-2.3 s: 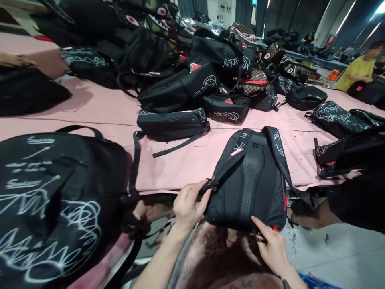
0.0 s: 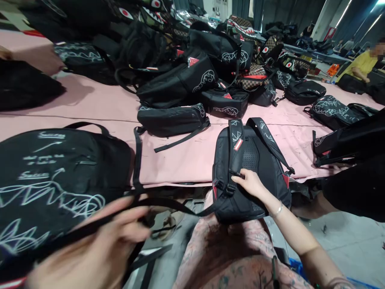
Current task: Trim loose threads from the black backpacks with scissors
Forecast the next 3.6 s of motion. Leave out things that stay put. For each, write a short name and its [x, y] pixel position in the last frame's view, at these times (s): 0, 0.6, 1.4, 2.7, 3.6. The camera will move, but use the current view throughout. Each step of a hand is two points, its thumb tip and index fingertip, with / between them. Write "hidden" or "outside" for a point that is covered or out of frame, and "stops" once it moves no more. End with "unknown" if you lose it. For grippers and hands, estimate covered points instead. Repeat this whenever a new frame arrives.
black backpack with white-scribbled straps: [250, 172] [250, 168] [252, 173] [231, 177] [225, 185]
red-handled thread scissors: [239, 175] [246, 196] [280, 206] [273, 210] [264, 198]
left hand: [163, 197]/[167, 209] [232, 201]/[231, 212] [197, 208]/[195, 198] [220, 213]/[215, 207] [231, 229]/[230, 234]
right hand: [234, 177]/[239, 177] [239, 199]/[235, 197] [277, 205]/[275, 201] [270, 208]/[265, 205] [262, 197]/[261, 196]

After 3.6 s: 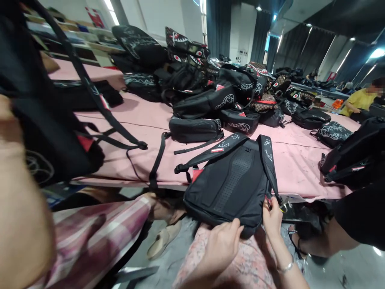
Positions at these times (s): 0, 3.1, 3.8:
black backpack with white-scribbled straps: [233, 185] [250, 201] [243, 200]
red-handled thread scissors: [269, 204] [323, 204] hidden
left hand: [235, 226]/[234, 233] [244, 183]/[245, 182] [236, 189]/[237, 186]
right hand: [268, 202]/[267, 202] [317, 201]/[323, 195] unknown

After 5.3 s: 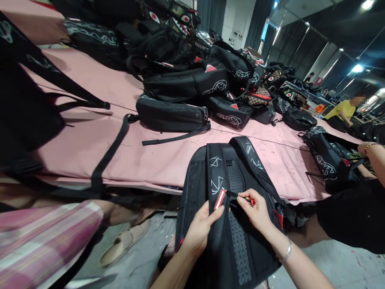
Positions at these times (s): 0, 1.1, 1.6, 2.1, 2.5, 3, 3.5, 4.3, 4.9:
black backpack with white-scribbled straps: [232, 218] [228, 213] [222, 210] [221, 208] [221, 211] [221, 213] [221, 207] [217, 203] [220, 207]
red-handled thread scissors: [242, 198] [231, 182] [217, 181] [214, 181] [210, 185] [207, 187] [216, 177] [208, 181] [210, 184]
left hand: [226, 207]/[224, 197] [203, 210]/[204, 191] [191, 210]/[199, 193] [190, 213]/[200, 193] [193, 212]/[201, 193] [196, 211]/[202, 190] [187, 205]/[189, 179] [188, 204]/[191, 177] [201, 202]/[197, 171]
right hand: [238, 199]/[238, 198] [229, 185]/[229, 182] [214, 187]/[214, 183] [213, 187]/[212, 183] [208, 193]/[209, 189] [204, 194]/[204, 189] [216, 179]/[213, 175] [208, 183]/[206, 180] [211, 185]/[207, 184]

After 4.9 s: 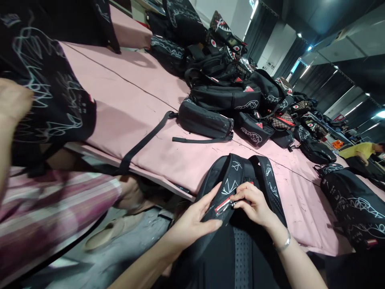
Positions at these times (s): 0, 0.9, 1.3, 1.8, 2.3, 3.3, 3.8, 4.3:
black backpack with white-scribbled straps: [239, 233] [240, 241] [242, 238] [243, 237] [243, 239] [244, 244] [243, 257] [240, 255]
red-handled thread scissors: [235, 202] [258, 220] [265, 220] [266, 220] [266, 221] [257, 220] [252, 220] [234, 218]
left hand: [224, 221]/[222, 184] [245, 220]/[235, 186] [250, 218]/[238, 185] [253, 217]/[240, 185] [253, 217]/[241, 185] [244, 216]/[237, 194] [199, 217]/[201, 201] [202, 211]/[209, 205]
right hand: [236, 204]/[232, 202] [263, 224]/[258, 213] [269, 226]/[265, 215] [269, 225]/[266, 216] [271, 227]/[268, 216] unknown

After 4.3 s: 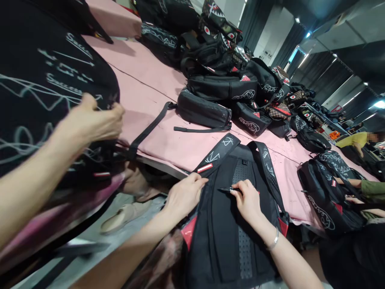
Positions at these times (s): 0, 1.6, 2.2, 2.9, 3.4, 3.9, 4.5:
black backpack with white-scribbled straps: [239, 218] hidden [247, 197] [248, 208] [247, 207] [251, 210] [253, 208]
red-handled thread scissors: [233, 191] [305, 219] [297, 226] [294, 243] outside [300, 281] [295, 271]
right hand: [235, 190]/[233, 190] [302, 206]/[299, 209] [290, 221]/[289, 226] [300, 231]/[294, 231] [278, 286]/outside [299, 268]/[293, 254] [286, 269]/[285, 257]

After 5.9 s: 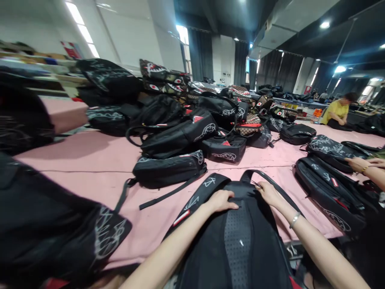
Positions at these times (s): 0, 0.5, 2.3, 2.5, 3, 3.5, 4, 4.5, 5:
black backpack with white-scribbled straps: [238, 239] [232, 253] [234, 281] [233, 283] [235, 285] [235, 287] [227, 284] [222, 274] [217, 279]
red-handled thread scissors: [260, 188] [250, 191] [269, 256] [269, 255] [266, 255] [269, 250] [279, 279] [266, 272] [266, 214]
left hand: [238, 207]/[232, 201] [244, 231]/[238, 237] unknown
right hand: [257, 187]/[254, 189] [243, 194]/[242, 199] [261, 275]/[272, 259] [262, 273]/[271, 261] [260, 265]/[270, 264] [262, 257]/[274, 264] [271, 265]/[270, 266] [267, 261]/[266, 268] [266, 220]/[263, 215]

